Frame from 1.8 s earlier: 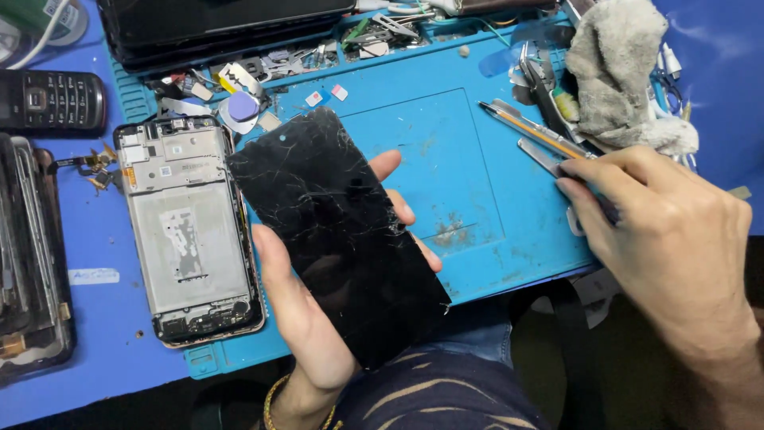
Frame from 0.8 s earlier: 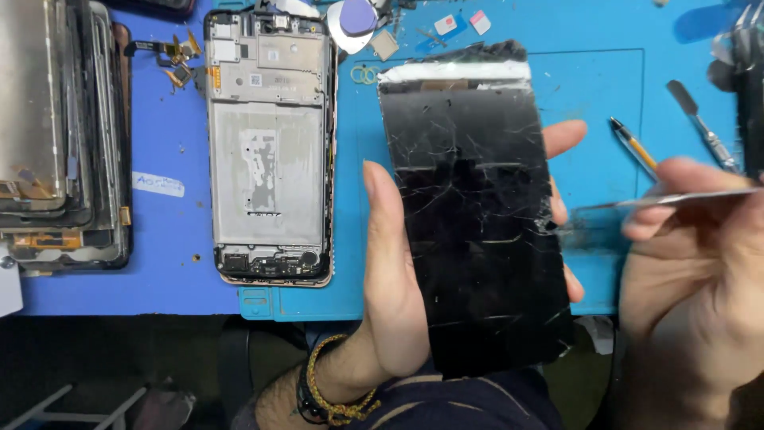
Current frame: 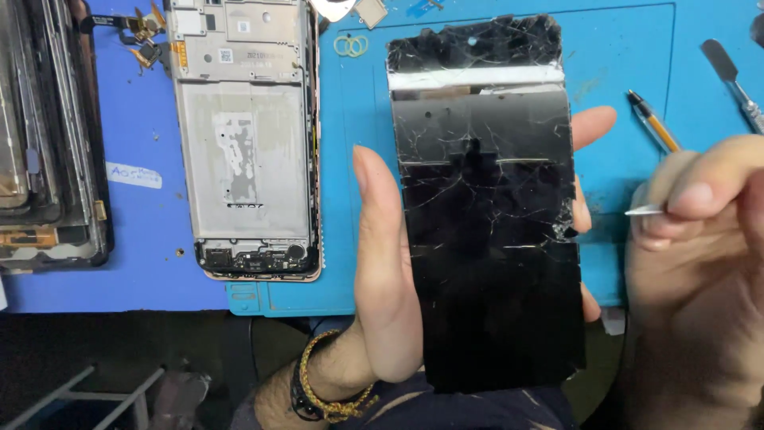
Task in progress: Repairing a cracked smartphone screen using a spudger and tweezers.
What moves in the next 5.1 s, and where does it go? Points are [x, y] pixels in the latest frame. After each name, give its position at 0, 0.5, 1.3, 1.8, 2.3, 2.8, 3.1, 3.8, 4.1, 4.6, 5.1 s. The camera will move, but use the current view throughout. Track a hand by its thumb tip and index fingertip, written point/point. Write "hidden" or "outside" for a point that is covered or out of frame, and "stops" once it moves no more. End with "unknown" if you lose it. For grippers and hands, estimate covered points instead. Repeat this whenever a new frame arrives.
cracked black phone screen: [489, 205] [494, 206] [499, 205] [505, 209] [507, 211] [511, 215] [513, 218] [506, 227] [502, 229] [490, 222] [505, 225]
metal scalpel: [663, 209] [675, 207] [671, 218] [678, 216] [682, 206] [682, 202] [682, 200] [685, 191] [698, 186] [714, 203] [719, 207]
left hand: [332, 157]/[551, 163] [354, 146]/[548, 134] [367, 143]/[566, 134] [379, 152]/[563, 145] [384, 155]/[577, 161] [390, 149]/[574, 179] [406, 145]/[579, 179] [396, 143]/[576, 176] [397, 146]/[576, 178] [383, 135]/[548, 142] [398, 156]/[569, 163]
right hand: outside/[678, 210] [733, 202]/[707, 190] [702, 211]/[698, 209] [667, 206]/[691, 202] [652, 197]/[678, 198] [642, 204]/[667, 206] [648, 209]/[663, 212] [659, 208]/[665, 208] [664, 205]/[663, 209] [745, 189]/[736, 183] [698, 195]/[709, 185]

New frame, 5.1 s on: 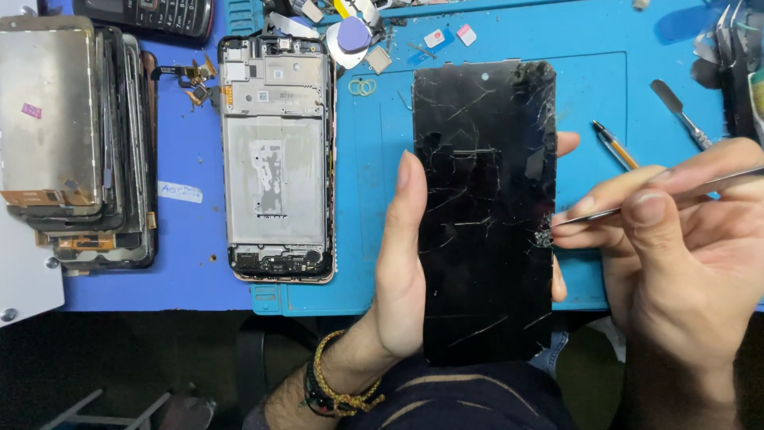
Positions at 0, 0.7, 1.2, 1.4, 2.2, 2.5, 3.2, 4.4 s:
cracked black phone screen: [486, 215] [493, 213] [494, 216] [493, 217] [485, 217] [488, 220] [502, 223] [482, 220]
metal scalpel: [668, 197] [667, 194] [662, 198] [660, 197] [664, 195] [661, 196] [654, 184] [667, 211]
left hand: [395, 158]/[539, 163] [404, 157]/[544, 161] [406, 158]/[546, 176] [403, 150]/[545, 159] [392, 150]/[530, 156] [396, 157]/[540, 166] [409, 166]/[554, 192] [391, 150]/[520, 159]
right hand: [649, 187]/[661, 180] [640, 186]/[654, 185] [625, 196]/[644, 190] [628, 198]/[645, 197] [635, 183]/[647, 189] [624, 191]/[641, 186] [629, 202]/[632, 199] [688, 206]/[679, 199]

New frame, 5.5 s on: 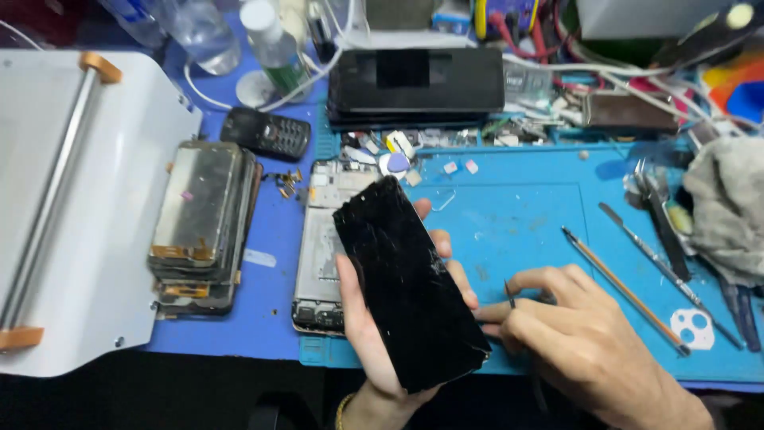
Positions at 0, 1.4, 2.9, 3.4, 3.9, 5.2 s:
cracked black phone screen: [408, 287] [428, 290] [433, 286] [435, 273] [456, 271] [458, 252]
metal scalpel: [525, 352] [537, 346] hidden hidden hidden [582, 277]
left hand: [335, 254]/[423, 202] [346, 255]/[452, 206] [357, 250]/[463, 209] [367, 229]/[469, 211] [386, 232]/[487, 225] [394, 234]/[476, 227]
right hand: [506, 344]/[497, 327] [537, 345]/[517, 331] unknown

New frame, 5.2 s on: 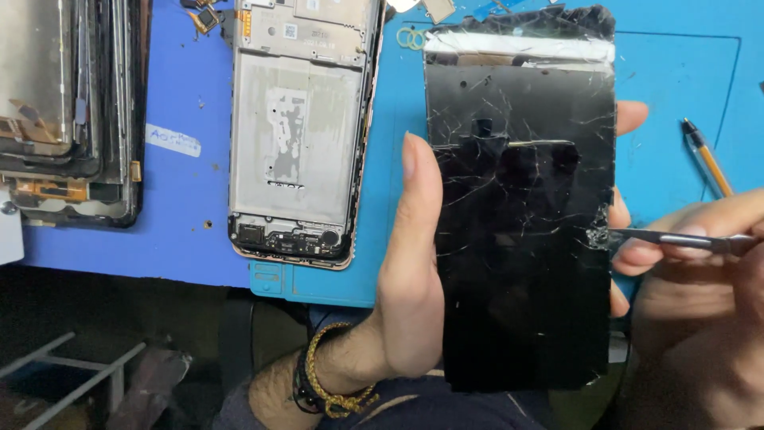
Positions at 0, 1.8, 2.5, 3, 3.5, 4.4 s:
cracked black phone screen: [524, 201] [537, 215] [548, 217] [547, 221] [544, 228] [547, 250]
metal scalpel: [722, 245] hidden hidden hidden [756, 238] outside
left hand: [390, 144]/[573, 141] [411, 132]/[597, 138] [418, 138]/[602, 143] [421, 136]/[618, 170] [420, 135]/[620, 165] [435, 134]/[643, 170]

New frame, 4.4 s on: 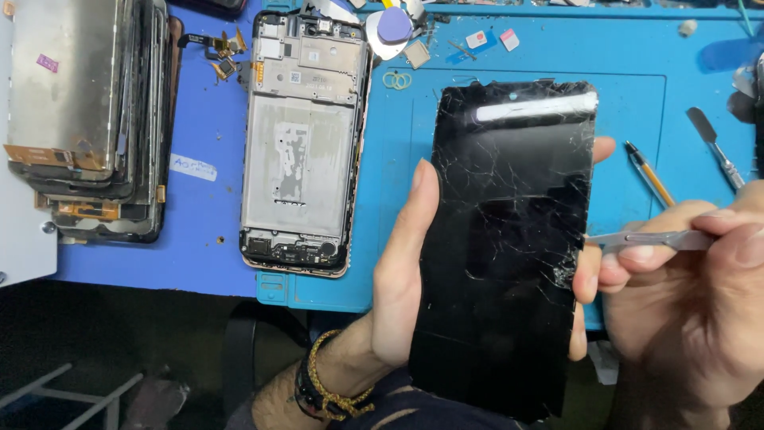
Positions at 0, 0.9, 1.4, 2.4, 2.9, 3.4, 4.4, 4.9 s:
cracked black phone screen: [504, 248] [502, 235] [508, 235] [507, 233] [508, 236] [514, 241] stops
metal scalpel: [698, 240] [695, 237] [737, 230] [731, 206] [717, 222] [705, 226] [702, 208] [701, 210]
left hand: [409, 157]/[575, 181] [404, 172]/[549, 162] [412, 174]/[553, 172] [405, 162]/[559, 170] [406, 159]/[563, 170] [416, 164]/[568, 179] [428, 168]/[574, 185] [433, 184]/[561, 185]
right hand: [759, 246]/[702, 247] [736, 259]/[685, 252] [758, 246]/[708, 243] [753, 255]/[718, 227] [750, 248]/[713, 229] [741, 243]/[702, 230] [717, 203]/[697, 210] [704, 219]/[684, 217]

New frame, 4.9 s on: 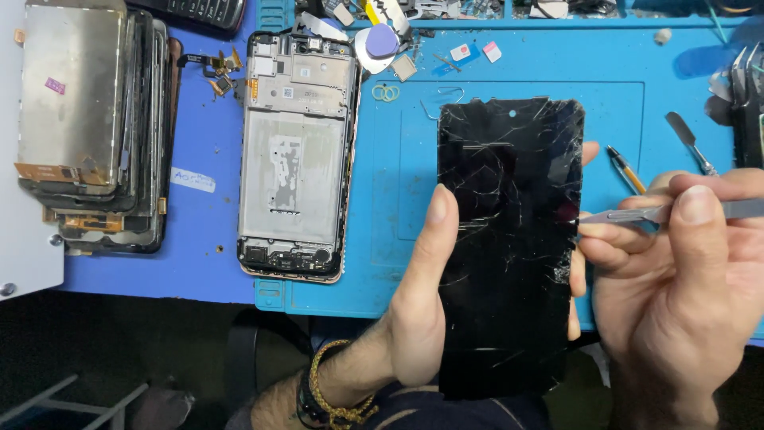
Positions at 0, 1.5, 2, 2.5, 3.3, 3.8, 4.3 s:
cracked black phone screen: [507, 248] [494, 230] [490, 207] [503, 220] [517, 288] [508, 312] [504, 294]
metal scalpel: [692, 211] hidden [725, 233] outside outside outside [705, 245]
left hand: [423, 192]/[550, 190] [403, 163]/[538, 156] [407, 165]/[541, 137] [422, 154]/[568, 115] [418, 185]/[607, 200] [409, 191]/[543, 129] [411, 185]/[526, 162]

